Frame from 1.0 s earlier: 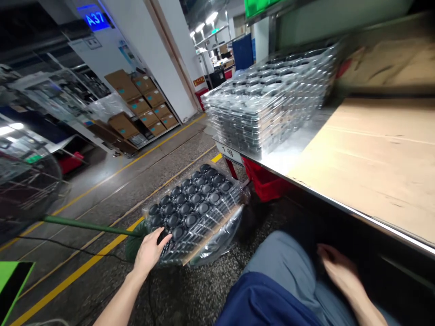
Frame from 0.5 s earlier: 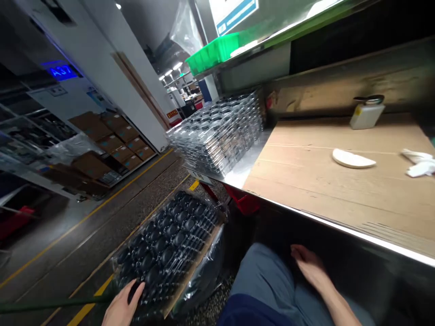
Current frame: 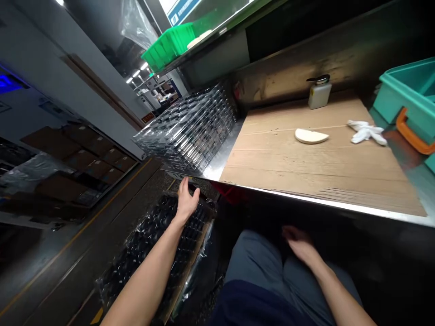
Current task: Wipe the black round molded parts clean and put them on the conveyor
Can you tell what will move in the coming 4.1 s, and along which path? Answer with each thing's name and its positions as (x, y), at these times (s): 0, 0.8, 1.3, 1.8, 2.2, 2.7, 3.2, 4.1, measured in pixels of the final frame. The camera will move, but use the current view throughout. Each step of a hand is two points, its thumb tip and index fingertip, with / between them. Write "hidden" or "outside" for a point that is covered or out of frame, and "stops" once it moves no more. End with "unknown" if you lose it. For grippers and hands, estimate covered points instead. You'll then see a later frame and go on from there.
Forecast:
black round molded part: hidden hidden hidden (414, 20) (288, 118) (286, 123) (285, 126) (290, 122)
cream half-round sponge pad: (311, 137) (311, 137) (308, 131) (304, 126) (302, 122) (299, 117) (294, 121) (303, 119)
left hand: (200, 188)/(192, 177) (306, 149)/(314, 138) unknown
right hand: (287, 231)/(283, 229) (302, 126)/(306, 121) unknown

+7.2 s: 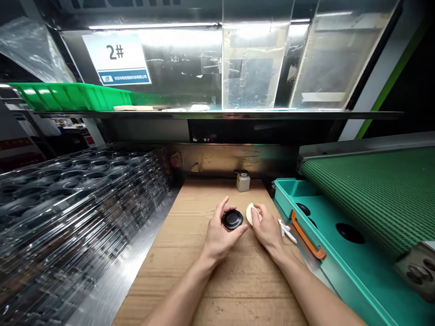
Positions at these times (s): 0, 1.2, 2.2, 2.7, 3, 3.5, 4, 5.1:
black round molded part: (232, 219) (229, 223) (187, 237) stops
black round molded part: (311, 223) (311, 223) (311, 223) (311, 223) (311, 214) (259, 177) (230, 210) (234, 214)
cream half-round sponge pad: (251, 214) (235, 222) (251, 220) (251, 218) (251, 217) (250, 215) (250, 211) (234, 221)
left hand: (244, 223)/(229, 198) (228, 210)/(237, 211) (197, 214)/(186, 210) (330, 214)/(321, 206) (331, 223)/(324, 216) (273, 179)/(269, 172) (232, 208)/(232, 204) (226, 202)/(239, 208)
right hand: (254, 210)/(253, 207) (241, 218)/(239, 212) (253, 215)/(253, 218) unknown

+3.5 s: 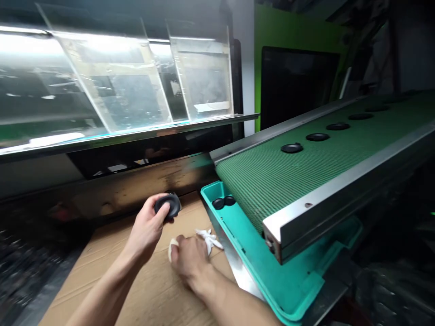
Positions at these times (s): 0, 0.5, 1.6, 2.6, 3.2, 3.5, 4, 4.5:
black round molded part: (167, 206) (149, 256) (152, 260) (160, 262) (161, 262) (164, 263) (157, 262) (152, 257)
cream half-round sponge pad: (173, 249) (170, 247) (149, 271) (169, 248) (171, 262) (175, 251) (166, 247) (180, 242)
left hand: (173, 206)/(172, 198) (143, 256)/(147, 248) (131, 254)/(151, 252) (147, 256)/(158, 253) (148, 256)/(159, 251) (150, 256)/(159, 254) (145, 255)/(155, 250) (158, 272)/(132, 239)
right hand: (175, 247)/(179, 246) (167, 245)/(173, 231) (143, 277)/(148, 256) (161, 258)/(167, 244) (163, 261)/(162, 257) (167, 255)/(166, 252) (165, 249)/(164, 243) (176, 242)/(178, 237)

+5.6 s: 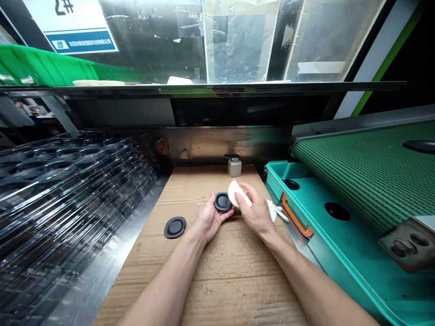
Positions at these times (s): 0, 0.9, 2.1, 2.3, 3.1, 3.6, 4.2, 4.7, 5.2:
black round molded part: (223, 202) (219, 204) (178, 224) (189, 211) (215, 208) (214, 209) (225, 207) (218, 208) (226, 210)
cream half-round sponge pad: (237, 194) (239, 196) (233, 224) stops
white cloth rag: (276, 211) (276, 211) (265, 204) (261, 194) (233, 205) (226, 212) (234, 154) (230, 156) (232, 204)
left hand: (215, 192)/(227, 195) (211, 195)/(224, 198) (182, 235)/(186, 217) (200, 209)/(196, 209) (210, 202)/(220, 201) (205, 201)/(213, 200) (215, 192)/(226, 196) (209, 193)/(221, 198) (220, 195)/(229, 204)
right hand: (238, 197)/(238, 186) (240, 192)/(241, 188) (270, 207)/(263, 207) (261, 199)/(258, 195) (237, 204)/(240, 215) (231, 210)/(231, 219) (237, 153)/(238, 156) (233, 156)/(236, 157) (230, 202)/(231, 206)

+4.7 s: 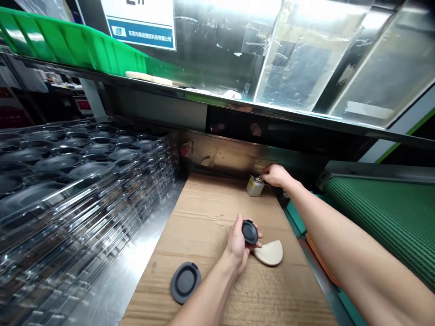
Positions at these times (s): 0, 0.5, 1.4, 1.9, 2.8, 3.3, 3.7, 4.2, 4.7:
black round molded part: (249, 232) (255, 234) (258, 238) (258, 236) (257, 234) (241, 225) (255, 223) (261, 228) (200, 204)
cream half-round sponge pad: (270, 254) (270, 254) (270, 254) (270, 254) (270, 254) (270, 254) (274, 233) (275, 236) (266, 238)
white cloth rag: (263, 176) (271, 233) (263, 231) hidden hidden (315, 244) (303, 242) stops
left hand: (241, 212)/(252, 221) (252, 217)/(259, 229) (255, 222)/(260, 238) (254, 221)/(259, 237) (255, 223)/(259, 237) (236, 218)/(247, 219) (274, 230)/(253, 204) (280, 240)/(262, 208) (210, 192)/(202, 193)
right hand: (263, 175)/(265, 176) (266, 229)/(264, 232) (264, 230)/(265, 236) (262, 229)/(263, 235) (262, 230)/(261, 234) (272, 233)/(274, 232) (265, 234)/(266, 226) (264, 232)/(264, 226) (257, 239)/(256, 231)

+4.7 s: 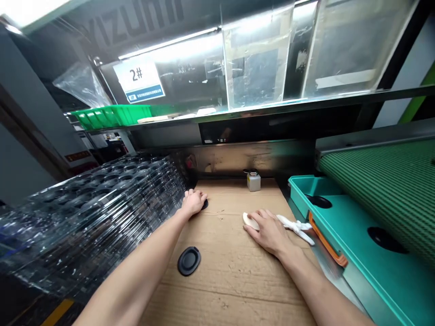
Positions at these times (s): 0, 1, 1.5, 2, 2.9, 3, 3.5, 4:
black round molded part: outside outside outside (355, 154) (241, 210) (244, 209) (241, 209) (239, 210)
cream half-round sponge pad: (250, 221) (251, 219) (254, 216) (252, 211) (249, 202) (240, 211) (238, 213) (259, 202)
left hand: (208, 191)/(203, 193) (215, 203)/(207, 194) (386, 153)/(374, 139) (373, 153)/(356, 152) (238, 203)/(245, 198) (239, 203)/(244, 197) (237, 204)/(245, 201) (233, 203)/(241, 201)

